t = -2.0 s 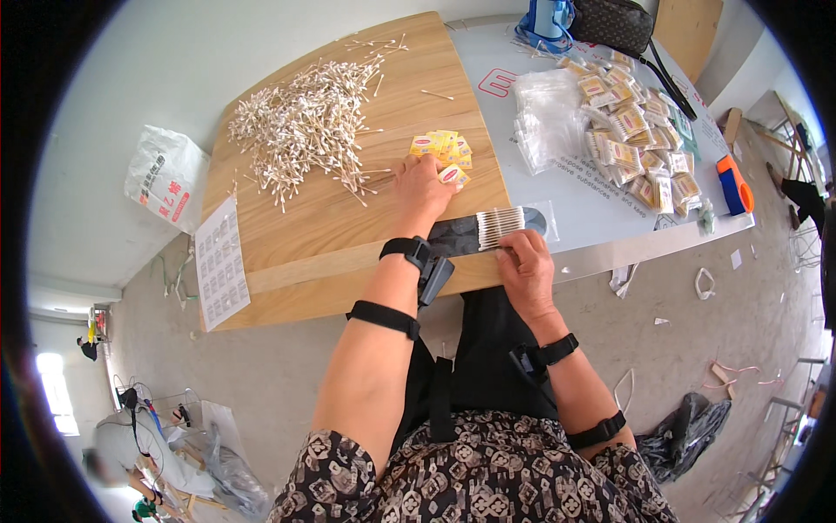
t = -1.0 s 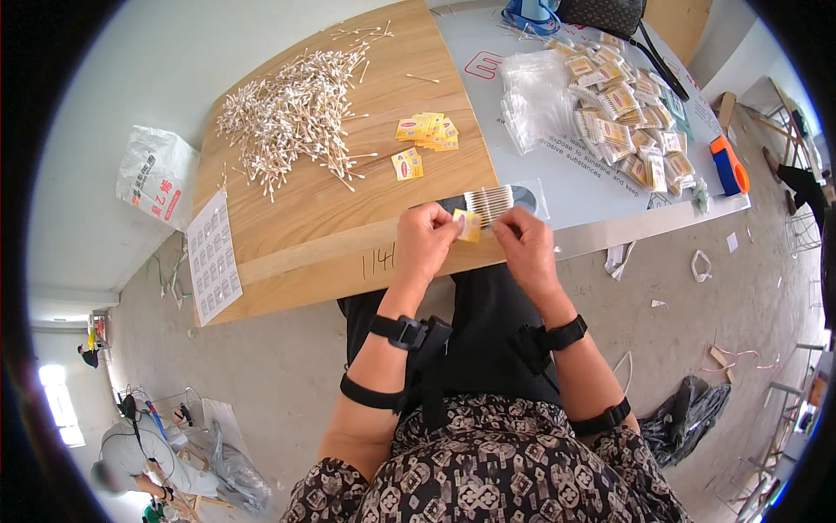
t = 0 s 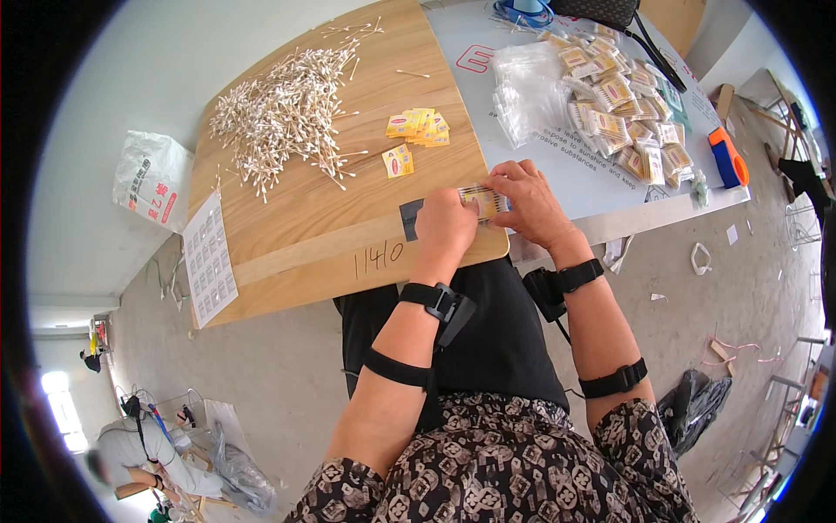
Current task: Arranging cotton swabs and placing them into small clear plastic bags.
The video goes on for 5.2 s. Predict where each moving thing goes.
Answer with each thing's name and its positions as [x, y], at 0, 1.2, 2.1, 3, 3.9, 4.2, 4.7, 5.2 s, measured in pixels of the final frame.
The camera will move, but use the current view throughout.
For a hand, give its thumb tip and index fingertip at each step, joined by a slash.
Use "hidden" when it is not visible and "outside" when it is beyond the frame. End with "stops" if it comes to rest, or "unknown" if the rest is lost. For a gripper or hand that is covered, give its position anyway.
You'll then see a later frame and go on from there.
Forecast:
bunch of cotton swabs: hidden hidden [338, 196] [351, 200] [356, 196] [362, 212] [375, 219] [377, 224]
left hand: [474, 202]/[462, 213] [495, 229]/[449, 188] [368, 234]/[345, 201] [334, 217]/[307, 196] [357, 222]/[322, 194] [357, 221]/[331, 195] [351, 234]/[351, 222] [351, 239]/[350, 239]
right hand: [498, 225]/[484, 185] [518, 188]/[523, 192] [389, 238]/[389, 216] [387, 211]/[384, 190] [390, 205]/[376, 182] [378, 216]/[381, 207] [405, 214]/[403, 211] [403, 208]/[404, 206]

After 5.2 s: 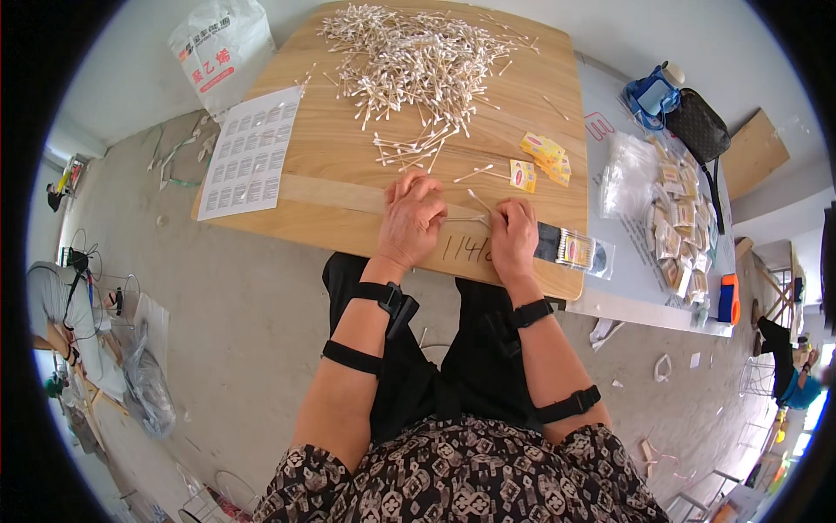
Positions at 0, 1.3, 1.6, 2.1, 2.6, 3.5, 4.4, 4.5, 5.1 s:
bunch of cotton swabs: [469, 216] [468, 212] [470, 219] [474, 226] [466, 223] [463, 221] [452, 220] stops
left hand: [436, 216]/[438, 215] [452, 226]/[451, 201] [455, 230]/[455, 215] [455, 231]/[451, 222] [455, 227]/[451, 209] [442, 223]/[439, 211] [402, 171]/[401, 163] [401, 171]/[400, 163] [411, 166]/[408, 162]
right hand: [497, 215]/[499, 214] [473, 230]/[500, 191] [475, 236]/[486, 210] [492, 208]/[498, 202] [478, 220]/[482, 215] [475, 205]/[479, 197] [457, 233]/[469, 214] stops

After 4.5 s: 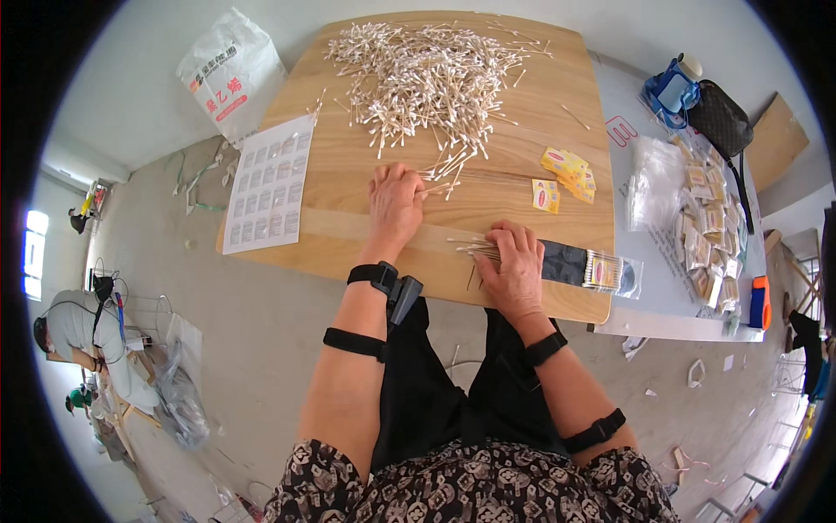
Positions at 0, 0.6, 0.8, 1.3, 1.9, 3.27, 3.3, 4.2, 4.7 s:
bunch of cotton swabs: [475, 246] [476, 246] [476, 246] [475, 247] [479, 244] [502, 229] [503, 230] [483, 242] [510, 249]
left hand: [422, 196]/[420, 189] [431, 192]/[427, 189] [455, 213]/[455, 209] [409, 214]/[406, 211] [457, 227]/[457, 221] [506, 254]/[494, 208] [507, 254]/[495, 208] [423, 216]/[427, 210] [515, 270]/[501, 218]

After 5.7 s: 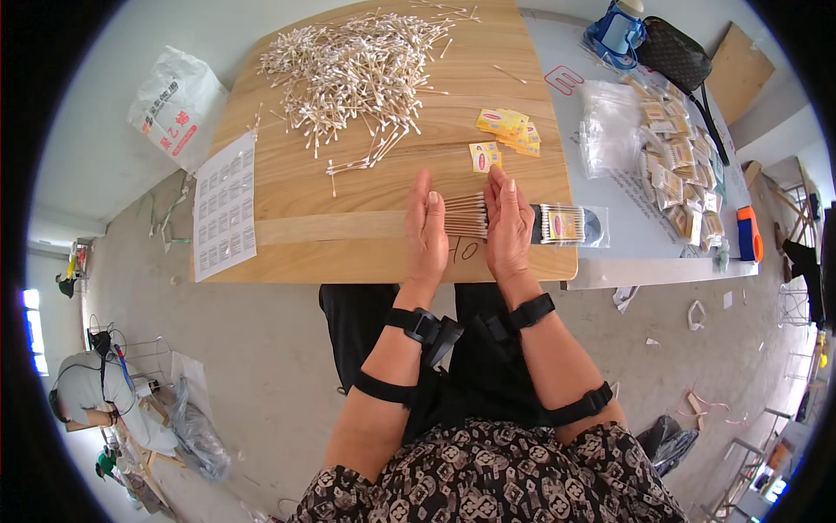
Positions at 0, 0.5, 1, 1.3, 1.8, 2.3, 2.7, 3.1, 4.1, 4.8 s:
bunch of cotton swabs: [465, 216] [472, 220] [472, 221] [478, 220] [487, 219] [489, 221] [491, 221] [493, 221] hidden [542, 222]
left hand: [437, 192]/[425, 170] [473, 219]/[448, 176] [480, 242]/[448, 196] [436, 193]/[428, 173] [491, 243]/[473, 195] [494, 251]/[473, 198] unknown
right hand: [511, 179]/[492, 166] [520, 180]/[499, 170] [523, 188]/[504, 176] [521, 187]/[501, 174] [503, 208]/[509, 182] [504, 238]/[501, 211] [500, 236]/[499, 211] [499, 234]/[499, 205] [553, 242]/[572, 198] [550, 247]/[566, 204]

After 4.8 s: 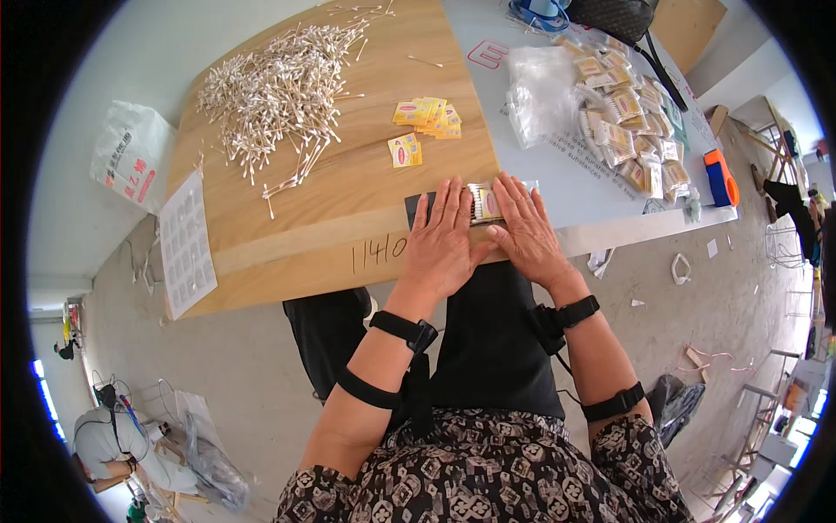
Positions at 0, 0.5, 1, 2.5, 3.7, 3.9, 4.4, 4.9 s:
bunch of cotton swabs: hidden hidden hidden [348, 220] [362, 232] [367, 233] [367, 242] [366, 241]
left hand: [494, 242]/[465, 190] [438, 181]/[423, 156] [446, 174]/[448, 158] [316, 244]/[307, 228] [352, 240]/[344, 230] [356, 240]/[350, 230] [332, 186]/[320, 185] [343, 206]/[335, 211]
right hand: [489, 229]/[500, 181] [517, 176]/[509, 179] [512, 179]/[509, 180] [369, 219]/[365, 212] [381, 238]/[377, 228] [381, 237]/[374, 218] [383, 240]/[383, 228] [380, 241]/[380, 228]

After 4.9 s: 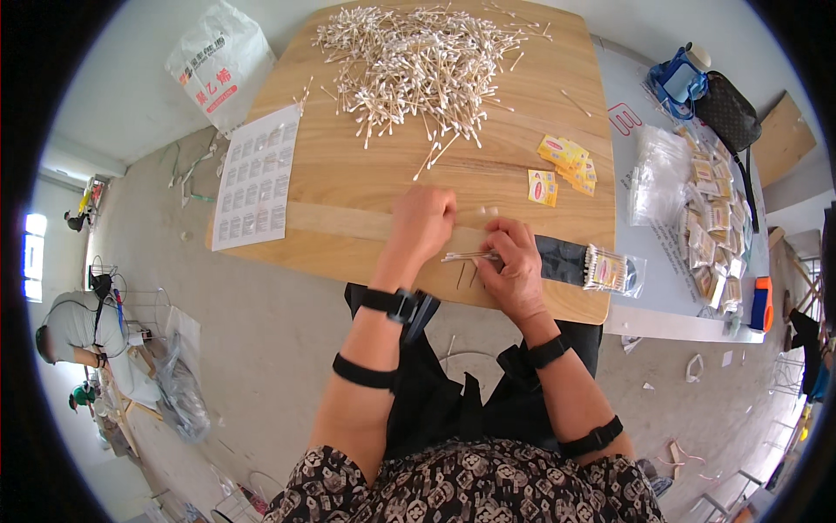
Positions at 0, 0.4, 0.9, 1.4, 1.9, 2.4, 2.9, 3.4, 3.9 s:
left hand: [451, 209]/[441, 210] [426, 157]/[412, 156] [396, 182]/[397, 182] [436, 208]/[432, 204] [438, 221]/[434, 215] [437, 209]/[433, 206] stops
right hand: [483, 261]/[489, 250] [481, 262]/[488, 250] [481, 262]/[488, 250] [480, 261]/[487, 249] [465, 261]/[482, 215] [485, 263]/[484, 253] [484, 264]/[485, 260] [482, 264]/[484, 258] [477, 264]/[483, 245]

